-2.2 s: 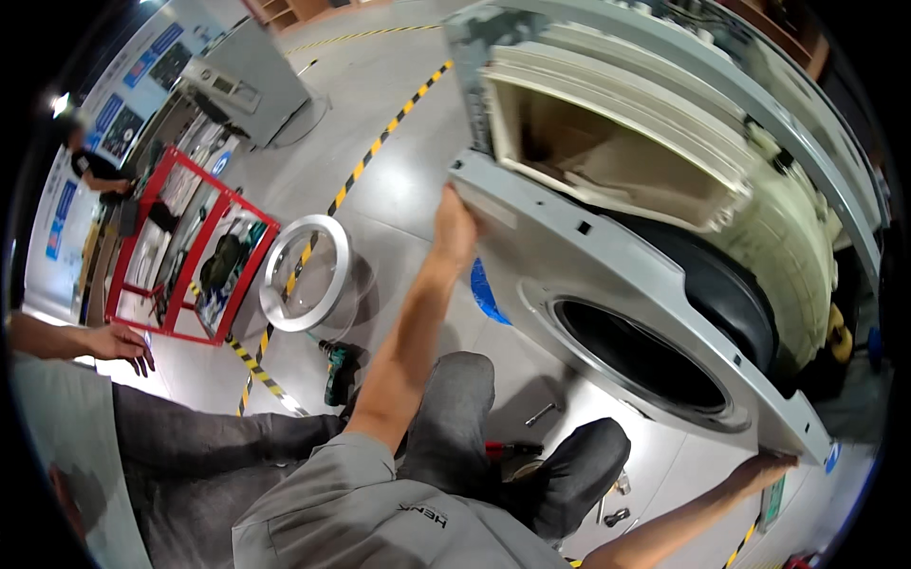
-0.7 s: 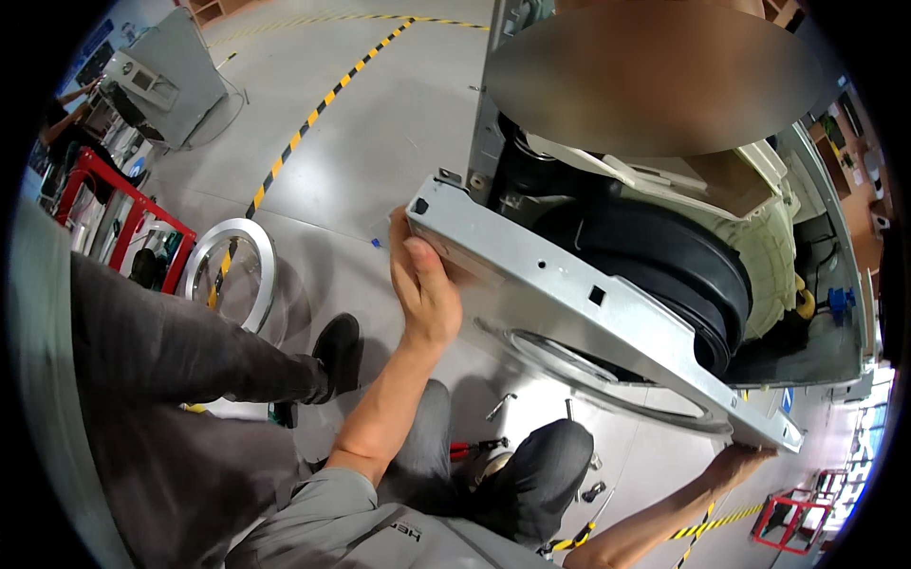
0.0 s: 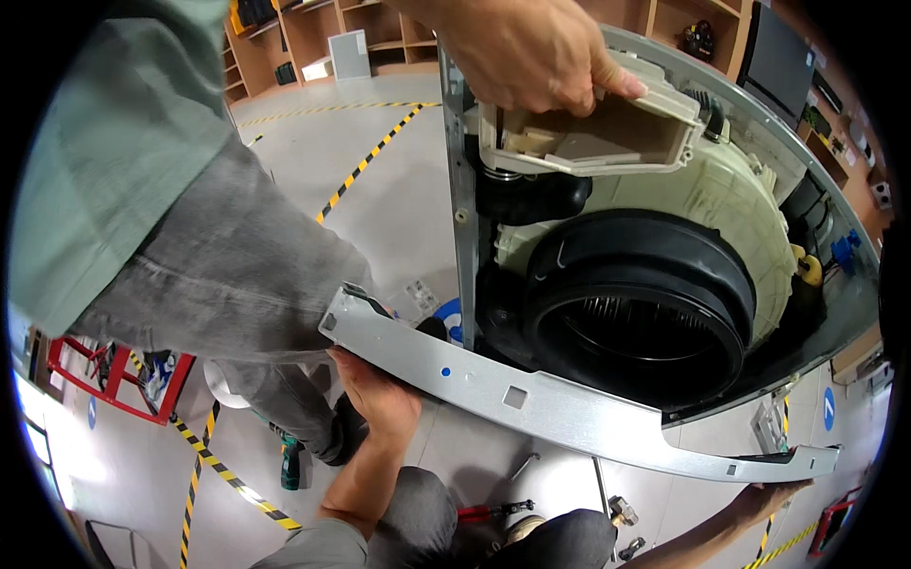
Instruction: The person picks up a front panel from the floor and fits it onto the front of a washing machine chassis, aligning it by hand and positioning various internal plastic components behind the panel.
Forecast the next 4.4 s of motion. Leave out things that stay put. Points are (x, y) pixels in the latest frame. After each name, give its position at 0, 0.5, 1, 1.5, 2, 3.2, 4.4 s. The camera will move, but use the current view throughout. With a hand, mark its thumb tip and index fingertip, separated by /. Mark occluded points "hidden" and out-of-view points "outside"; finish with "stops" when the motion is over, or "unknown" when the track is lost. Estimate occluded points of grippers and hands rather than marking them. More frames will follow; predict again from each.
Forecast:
silver washing machine front panel: (576, 420) (575, 431) (599, 444) (613, 452) (663, 415) (654, 430) (669, 405)
left hand: (321, 351)/(365, 314) (315, 369)/(347, 326) (316, 372)/(351, 325) (318, 371)/(354, 322) (322, 302)/(369, 293) (368, 310)/(397, 359) (371, 267)/(379, 317)
right hand: (795, 478)/(812, 466) (791, 479)/(810, 469) (791, 486)/(806, 474) (799, 481)/(811, 468) (801, 467)/(788, 441) (809, 439)/(786, 455) (815, 422)/(796, 430)

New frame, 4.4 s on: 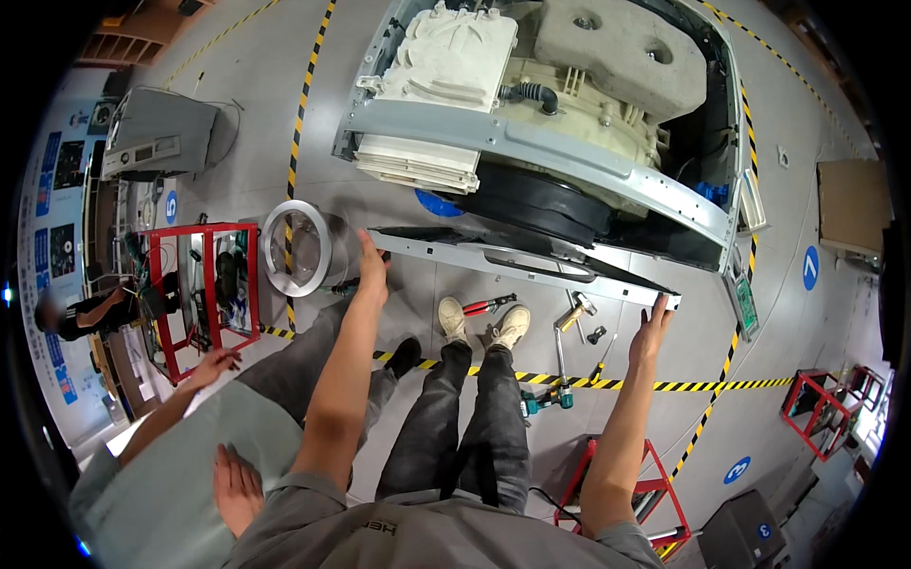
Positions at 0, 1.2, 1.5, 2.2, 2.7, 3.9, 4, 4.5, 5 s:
silver washing machine front panel: (524, 267) (499, 222) (507, 219) (494, 213) (534, 231) (531, 233) (534, 234) (518, 213) (487, 221)
left hand: (362, 229)/(376, 234) (392, 211)/(385, 191) (393, 195)/(391, 177) (383, 187)/(381, 177) (366, 177)/(362, 166) (362, 176)/(362, 164) (363, 177)/(363, 165) (377, 169)/(376, 164) (378, 184)/(380, 178)
right hand: (667, 299)/(670, 292) (685, 278)/(703, 266) (690, 272)/(707, 262) (681, 277)/(700, 266) (675, 268)/(689, 259) (670, 272)/(684, 262) (671, 273)/(686, 263) (699, 274)/(721, 271) unknown

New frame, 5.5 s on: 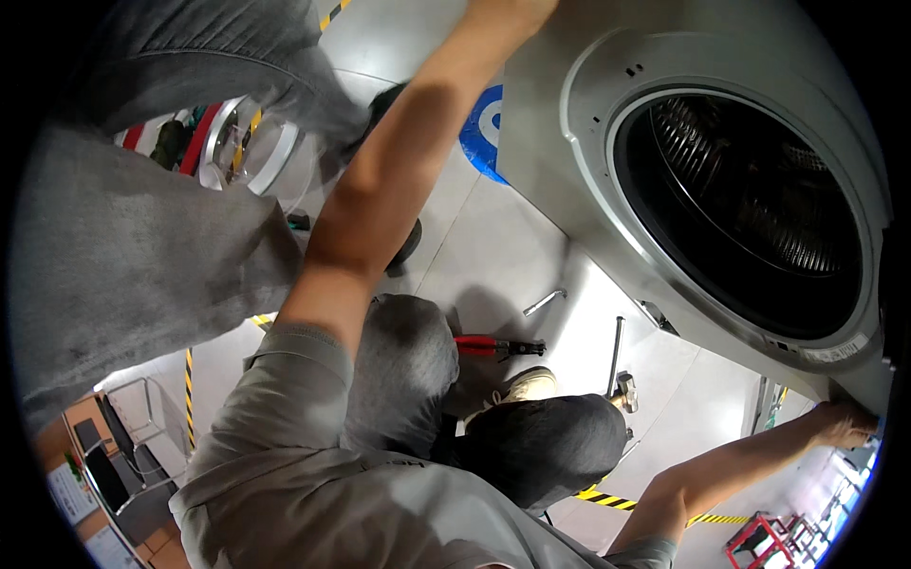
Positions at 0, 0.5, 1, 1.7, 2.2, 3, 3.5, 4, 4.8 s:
silver washing machine front panel: (726, 206) (743, 167) (761, 172) (758, 165) (739, 160) (804, 227) (757, 218) (741, 197) (736, 177)

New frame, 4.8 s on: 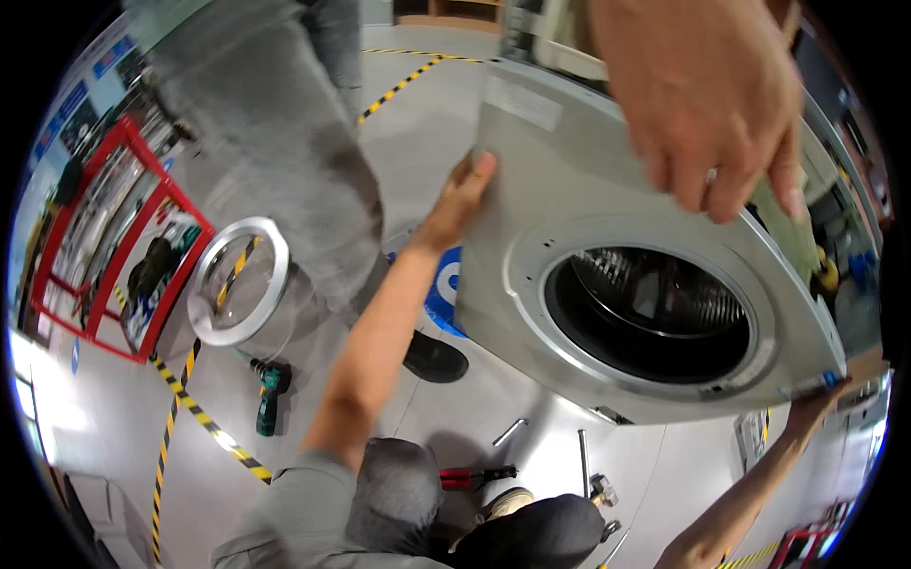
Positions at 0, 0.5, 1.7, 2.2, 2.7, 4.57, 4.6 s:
silver washing machine front panel: (643, 284) (620, 316) (749, 343) (756, 349) (756, 344) (748, 346) (749, 347)
left hand: (484, 164)/(495, 151) (448, 192)/(440, 192) (759, 331)/(742, 278) (768, 332)/(753, 280) (768, 325)/(753, 261) (755, 327)/(746, 273) (756, 329)/(746, 274)
right hand: (851, 380)/(836, 358) (828, 395)/(813, 379) unknown

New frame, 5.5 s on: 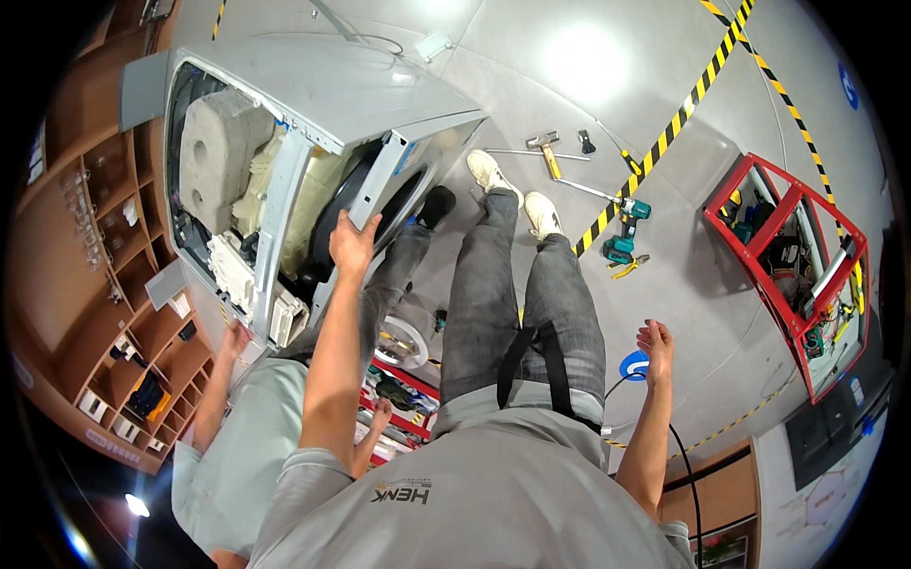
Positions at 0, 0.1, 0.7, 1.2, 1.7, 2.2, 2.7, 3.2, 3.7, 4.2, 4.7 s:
silver washing machine front panel: (387, 193) (390, 191) (400, 205) (405, 183) (408, 184) (412, 188) (433, 190) (376, 212) (352, 275) (361, 261) (351, 275)
left hand: (378, 216)/(348, 216) (377, 216)/(348, 213) (381, 238)/(368, 229) (372, 249)/(362, 248) (370, 250)/(356, 253) (371, 254)/(358, 251) (383, 246)/(367, 235) (385, 216)/(364, 195) (371, 254)/(345, 245) (333, 317)/(345, 303) (323, 313)/(344, 282)
right hand: (654, 321)/(647, 323) (663, 316)/(656, 315) (551, 169)/(547, 171) (443, 121)/(451, 130) (443, 128)/(452, 136) (443, 128)/(452, 135) (451, 126)/(461, 139) (464, 118)/(471, 109) outside (209, 96)/(227, 74) (377, 241)/(359, 224)

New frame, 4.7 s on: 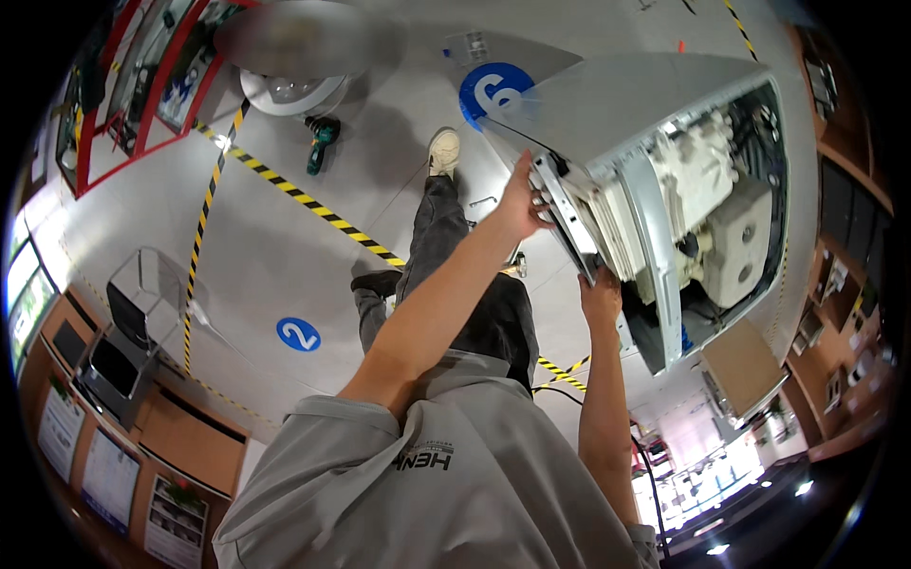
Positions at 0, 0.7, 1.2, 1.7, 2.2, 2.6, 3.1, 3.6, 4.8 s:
silver washing machine front panel: (552, 206) (554, 202) (558, 206) (554, 205) (540, 206) (535, 217) (535, 225) (526, 236) (555, 281)
left hand: (529, 150)/(536, 169) (539, 148)/(557, 164) (538, 152)/(555, 171) (535, 156)/(546, 173) (516, 163)/(533, 175) (509, 170)/(531, 182) (504, 179)/(529, 191) (492, 185)/(483, 172) (480, 183)/(473, 171)
right hand: (581, 276)/(601, 266) (586, 275)/(598, 274) (588, 281)/(597, 266) (587, 282)/(596, 270) (577, 281)/(588, 275) (575, 286)/(585, 285) (558, 296)/(565, 295) (552, 298)/(556, 291) (549, 325)/(567, 324)

